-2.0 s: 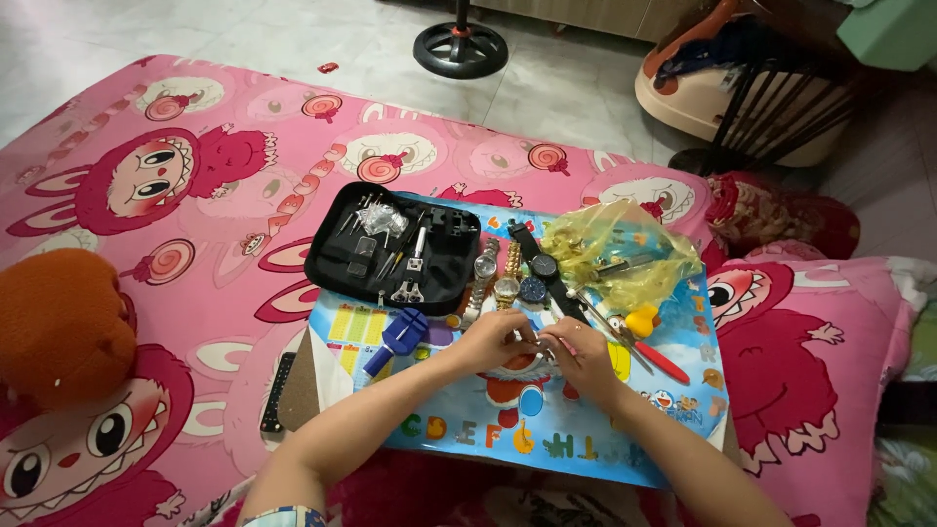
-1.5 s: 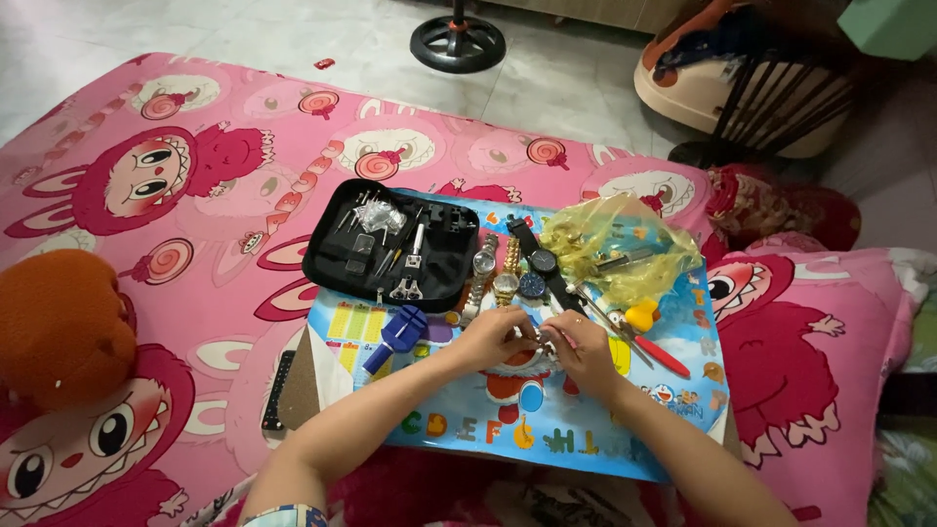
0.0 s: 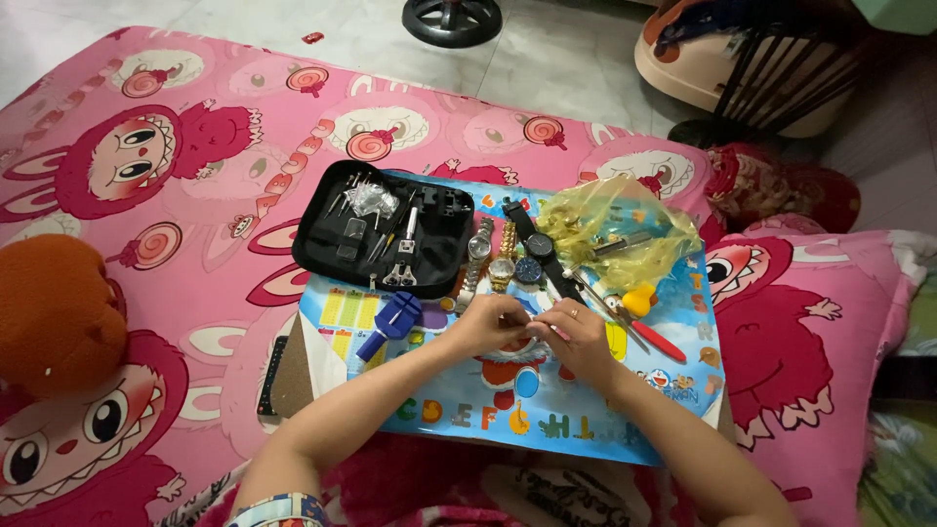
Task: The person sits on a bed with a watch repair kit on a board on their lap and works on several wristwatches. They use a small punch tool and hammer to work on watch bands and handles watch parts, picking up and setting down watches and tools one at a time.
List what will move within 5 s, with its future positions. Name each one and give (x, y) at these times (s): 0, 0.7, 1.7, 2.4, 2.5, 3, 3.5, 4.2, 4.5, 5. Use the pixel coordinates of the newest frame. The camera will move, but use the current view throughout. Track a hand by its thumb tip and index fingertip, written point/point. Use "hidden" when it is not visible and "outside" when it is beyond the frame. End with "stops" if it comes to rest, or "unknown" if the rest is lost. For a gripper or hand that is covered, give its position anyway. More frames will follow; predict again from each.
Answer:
small metal watch hammer: (602, 305) (590, 291) (599, 301) (575, 321) (582, 321) (572, 311) (569, 316) (578, 314) (551, 324) (546, 315)
right hand: (532, 322)/(529, 322) (588, 292)/(598, 289) (601, 296)/(601, 292) (580, 322)/(577, 316) (587, 322)/(582, 315) (585, 317)/(576, 309) (578, 318)/(572, 314) (575, 322)/(571, 310) (540, 327)/(532, 318) (533, 316)/(529, 314)

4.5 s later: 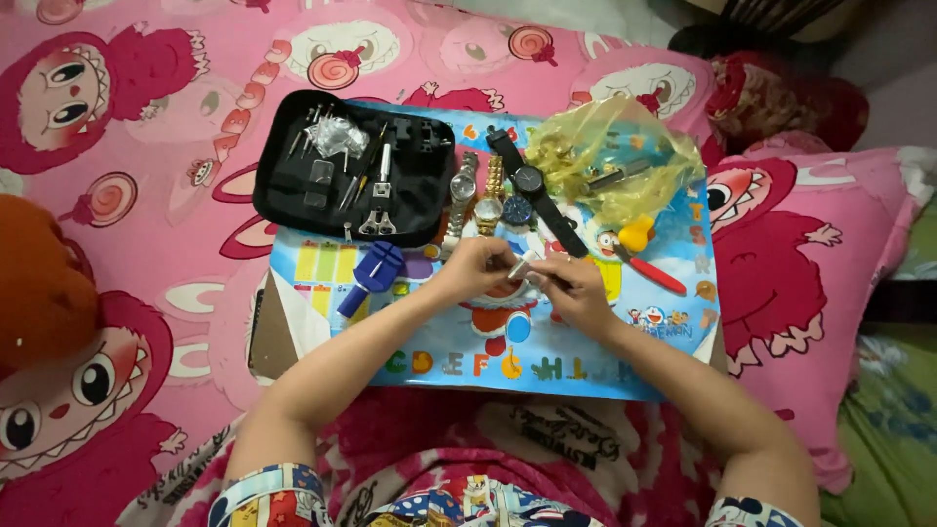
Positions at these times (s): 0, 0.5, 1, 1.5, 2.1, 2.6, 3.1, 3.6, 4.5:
small metal watch hammer: (543, 274) (538, 263) (552, 274) (572, 278) (575, 281) (571, 278) (576, 279) (576, 284) (571, 277)
right hand: (531, 276)/(523, 267) (523, 264)/(519, 262) (540, 278)/(538, 255) (574, 281)/(568, 275) (573, 278)/(569, 272) (573, 281)/(569, 273) (579, 279)/(575, 271) (575, 281)/(570, 275) (575, 280)/(567, 273)

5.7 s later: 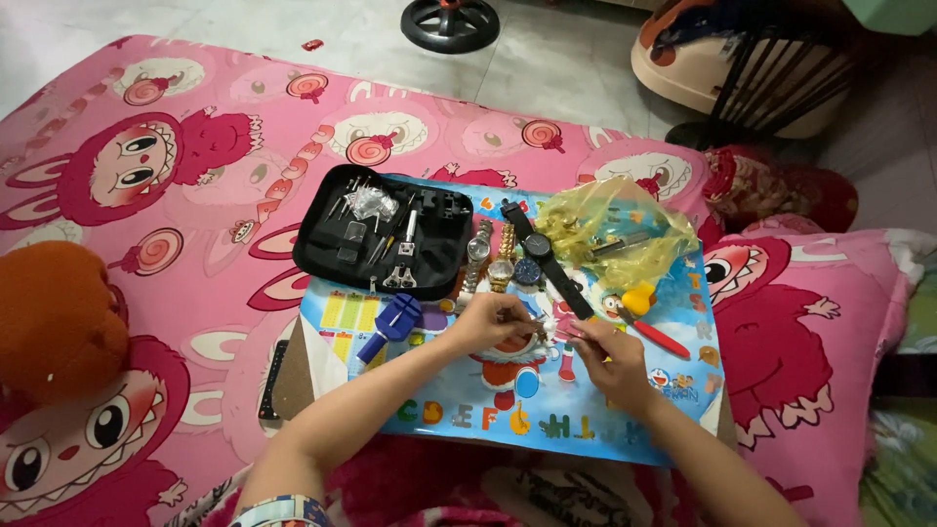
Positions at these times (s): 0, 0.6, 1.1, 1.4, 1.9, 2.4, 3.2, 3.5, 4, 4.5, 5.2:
small metal watch hammer: (571, 335) (548, 348) (553, 339) (550, 343) (549, 337) (551, 339) (560, 334) (559, 333) (556, 331) (583, 324) (579, 327)
right hand: (570, 339)/(568, 321) (535, 321)/(530, 316) (539, 315)/(535, 318) (539, 315)/(534, 317) (540, 311)/(536, 315) (538, 315)/(535, 320) (548, 315)/(539, 315) (547, 315)/(540, 313) (544, 315)/(538, 312) (574, 330)/(569, 310) (579, 330)/(579, 320)

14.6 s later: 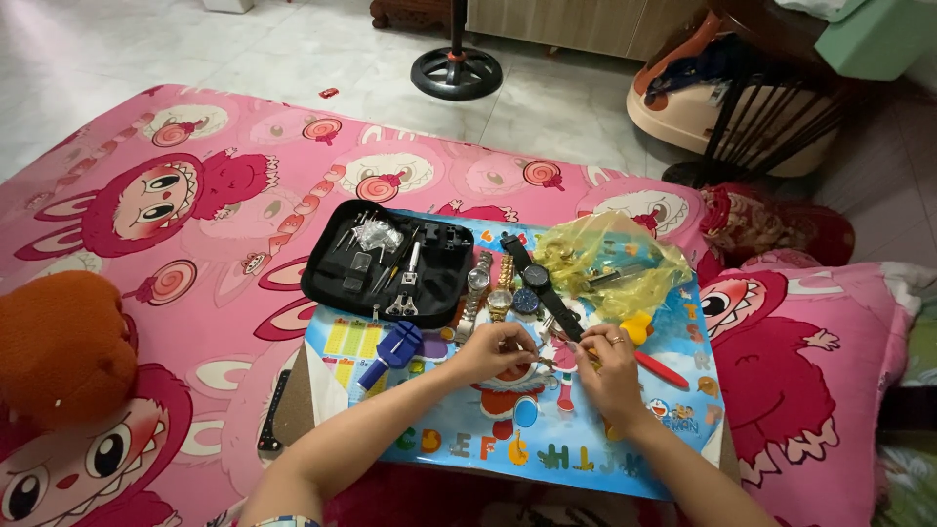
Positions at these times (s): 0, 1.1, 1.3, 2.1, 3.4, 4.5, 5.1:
small metal watch hammer: (583, 348) (581, 352) (582, 351) (581, 352) (581, 352) (599, 365) (599, 365)
small silver wristwatch with metal band: (540, 360) (540, 362) (541, 361) (540, 361) (540, 361) (524, 345) (522, 346)
right hand: (572, 343)/(576, 350) (569, 351)/(572, 353) (570, 353)/(572, 355) (573, 354)/(571, 355) (569, 353)/(572, 357) (529, 353)/(524, 340) (528, 353)/(522, 341)

